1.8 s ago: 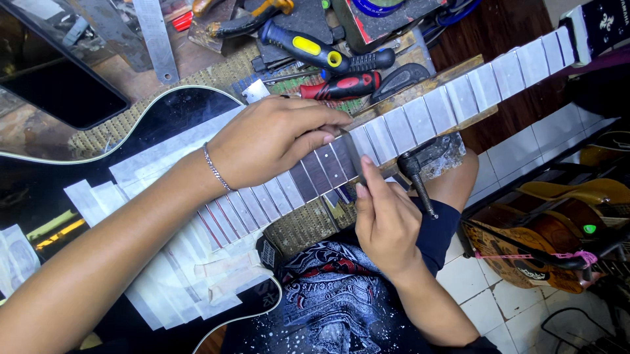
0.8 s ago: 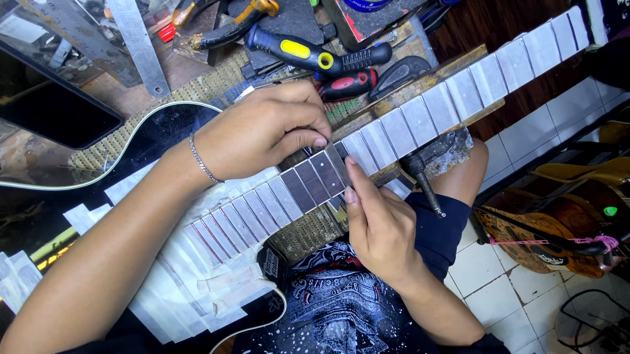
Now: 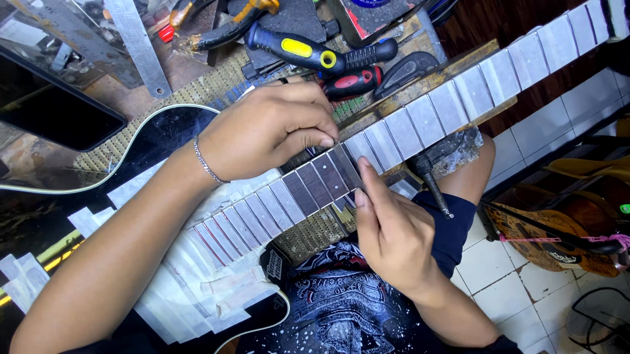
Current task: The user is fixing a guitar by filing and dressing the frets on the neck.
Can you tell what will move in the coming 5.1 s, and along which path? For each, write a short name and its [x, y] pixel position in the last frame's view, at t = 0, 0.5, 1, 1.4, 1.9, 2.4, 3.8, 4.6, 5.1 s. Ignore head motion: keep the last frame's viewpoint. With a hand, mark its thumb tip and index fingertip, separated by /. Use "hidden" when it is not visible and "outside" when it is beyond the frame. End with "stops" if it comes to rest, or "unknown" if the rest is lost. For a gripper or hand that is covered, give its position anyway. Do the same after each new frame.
flat metal file: [349, 169] [355, 175] [351, 179] [361, 195] [361, 196] [353, 172] [336, 164] stops
left hand: [333, 137]/[328, 140] [331, 148]/[340, 148] [331, 149]/[341, 150] [332, 144]/[340, 149] [332, 144]/[341, 149] [336, 147]/[346, 138] [324, 134]/[321, 141] stops
right hand: [360, 195]/[365, 164] [379, 202]/[369, 171] [378, 210]/[363, 173] [389, 230]/[373, 191] [385, 231]/[373, 197] [369, 207]/[369, 176] [348, 186]/[349, 165] [345, 188]/[346, 165] [349, 184]/[350, 163]

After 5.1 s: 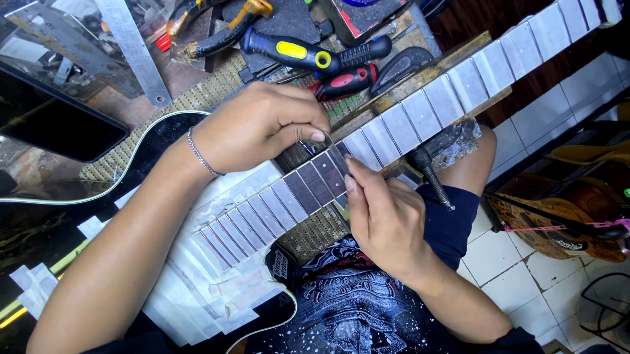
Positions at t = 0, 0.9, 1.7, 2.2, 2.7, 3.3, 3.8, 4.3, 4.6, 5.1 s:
flat metal file: [339, 161] [341, 163] [341, 160] [339, 168] [343, 169] [341, 165] [350, 180] [348, 170] [351, 167] [350, 173]
left hand: [326, 135]/[323, 139] [328, 136]/[323, 141] [329, 132]/[329, 135] [329, 144]/[331, 147] [340, 147]/[339, 143] [340, 145]/[332, 146] [343, 151]/[336, 150] [343, 151]/[338, 151] [348, 148]/[340, 148] [347, 157]/[344, 155]
right hand: [350, 180]/[351, 159] [352, 184]/[353, 164] [355, 180]/[348, 161] [352, 187]/[345, 168] [354, 190]/[347, 170] [352, 183]/[344, 167] [361, 199]/[354, 174] [362, 201]/[350, 170] [366, 195]/[354, 170] [363, 203]/[353, 179]

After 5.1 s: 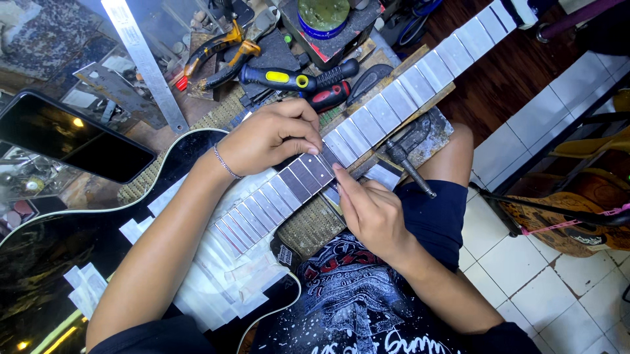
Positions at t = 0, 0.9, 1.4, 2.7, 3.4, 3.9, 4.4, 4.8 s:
flat metal file: [329, 162] [332, 163] [342, 156] [340, 149] [336, 147] [322, 158] [335, 147] [324, 158]
left hand: [324, 148]/[322, 148] [327, 155]/[324, 152] [328, 143]/[327, 142] [302, 102]/[311, 106] [303, 105]/[308, 107] [305, 103]/[309, 109] [304, 103]/[309, 109] [304, 102]/[308, 114]
right hand: [344, 186]/[332, 166] [350, 187]/[339, 170] [352, 185]/[342, 166] [343, 180]/[339, 162] [344, 174]/[338, 154] [341, 180]/[328, 158] [347, 172]/[338, 150] [344, 180]/[328, 158]

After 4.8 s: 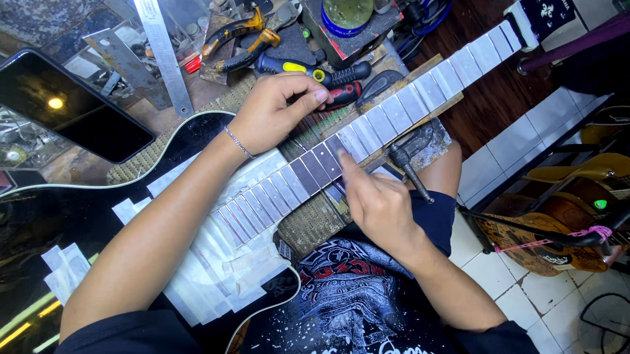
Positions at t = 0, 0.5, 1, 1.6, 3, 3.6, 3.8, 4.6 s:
flat metal file: [339, 150] [341, 155] [360, 143] [351, 150] [365, 174] [350, 153] [349, 150] [346, 148]
left hand: [325, 93]/[327, 106] [327, 93]/[328, 107] [334, 106]/[335, 111] [337, 130]/[343, 129] [340, 138]/[348, 136] [337, 135]/[337, 137] stops
right hand: [356, 174]/[343, 151] [356, 180]/[343, 162] [377, 169]/[368, 145] [376, 173]/[356, 153] [381, 200]/[374, 171] [376, 160]/[353, 142] [374, 157]/[352, 141] [371, 151]/[347, 142]

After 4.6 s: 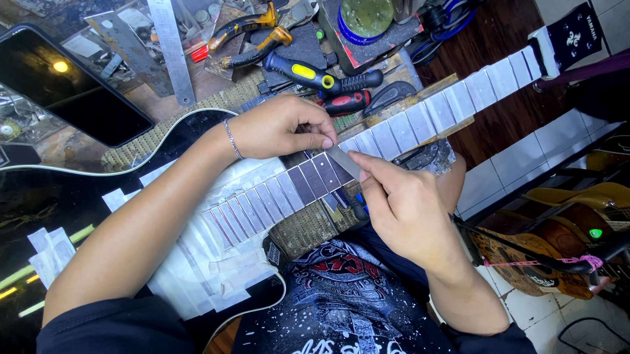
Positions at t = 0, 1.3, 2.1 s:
flat metal file: [345, 163] [371, 184] [356, 183]
right hand: [370, 170]/[347, 156] [392, 213]/[379, 183] [371, 205]/[364, 180]

